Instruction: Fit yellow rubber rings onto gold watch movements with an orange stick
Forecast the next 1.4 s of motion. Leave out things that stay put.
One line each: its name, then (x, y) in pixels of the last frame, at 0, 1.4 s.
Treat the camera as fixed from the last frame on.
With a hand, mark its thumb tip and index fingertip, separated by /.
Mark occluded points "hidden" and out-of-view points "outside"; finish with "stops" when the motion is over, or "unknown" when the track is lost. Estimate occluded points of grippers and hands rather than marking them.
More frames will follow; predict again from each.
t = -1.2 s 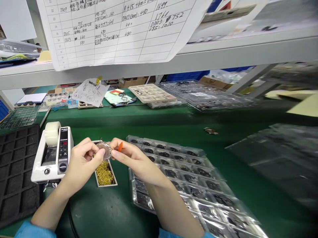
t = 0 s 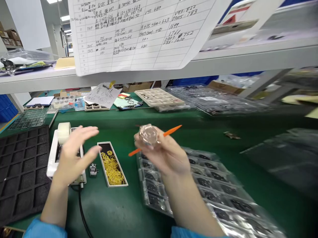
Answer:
orange stick: (155, 141) (123, 177)
rose-gold watch case with steel back: (149, 136) (126, 144)
empty black compartment tray: (22, 172) (5, 167)
left hand: (99, 149)/(101, 135) (2, 213)/(5, 209)
right hand: (147, 134)/(136, 140) (110, 176)/(101, 165)

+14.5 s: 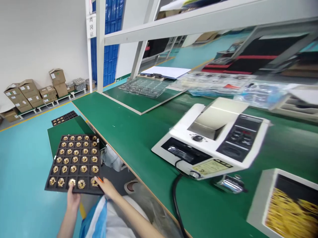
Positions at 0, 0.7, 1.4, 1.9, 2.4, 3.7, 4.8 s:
orange stick: hidden (107, 180) (88, 150) (132, 136) (190, 176) hidden hidden
black tray of gold watches: (76, 163) (80, 163) (50, 132) (106, 112) (116, 111) (208, 92) (208, 92)
left hand: (74, 184)/(73, 179) (62, 172)/(61, 170) unknown

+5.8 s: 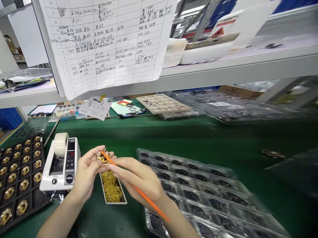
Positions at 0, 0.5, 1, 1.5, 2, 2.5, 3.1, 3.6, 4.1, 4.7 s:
orange stick: (135, 186) (167, 188) (122, 170) (127, 165) (120, 156) (142, 154) (181, 164) (207, 153) (239, 175) outside
gold watch case with movement: (103, 157) (100, 163) (108, 164) (109, 160) (86, 150) (70, 143) (59, 140) (53, 140) (59, 139) (70, 143)
yellow ring: (103, 157) (106, 161) (108, 164) (110, 160) (113, 154) hidden hidden hidden hidden hidden
left hand: (105, 158)/(104, 147) (107, 160)/(105, 160) (111, 170)/(113, 153) (111, 168)/(111, 151) (91, 156)/(88, 141) (76, 147)/(71, 135) (66, 144)/(58, 129) (61, 141)/(53, 128) (65, 142)/(59, 128) (77, 146)/(72, 134)
right hand: (120, 170)/(107, 168) (145, 170)/(125, 167) (116, 160)/(111, 161) (114, 164)/(116, 169) (114, 160)/(117, 165) (129, 149)/(133, 158) (170, 163)/(173, 167) (201, 158)/(205, 156) (234, 183)/(240, 184) (272, 216)/(291, 234)

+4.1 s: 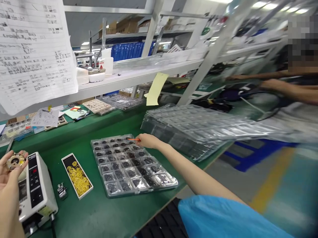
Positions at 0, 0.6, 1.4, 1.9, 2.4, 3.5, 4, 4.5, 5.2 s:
orange stick: (135, 139) (158, 156) (92, 144) (86, 151) (85, 154) (82, 159) (82, 160) (82, 167) (79, 175)
gold watch case with movement: (15, 161) (30, 160) (65, 159) (70, 158) (71, 159) (68, 158) (68, 161) (68, 163) (65, 171)
round steel case back: hidden hidden (75, 153) (71, 159) (71, 160) (69, 160) (68, 161) (68, 163) hidden
left hand: (24, 162)/(13, 150) (38, 160)/(31, 151) (67, 161)/(64, 149) (72, 164)/(70, 150) (74, 164)/(70, 150) (71, 162)/(68, 153) (66, 162)/(66, 158) (67, 165)/(72, 165) (62, 175)/(69, 175)
right hand: (135, 145)/(137, 144) (148, 153)/(152, 157) (75, 150)/(79, 155) (73, 155)/(74, 160) (74, 154)/(75, 159) (72, 156)/(73, 161) (70, 159)/(68, 159) (71, 159)/(73, 166) (73, 165)/(70, 177)

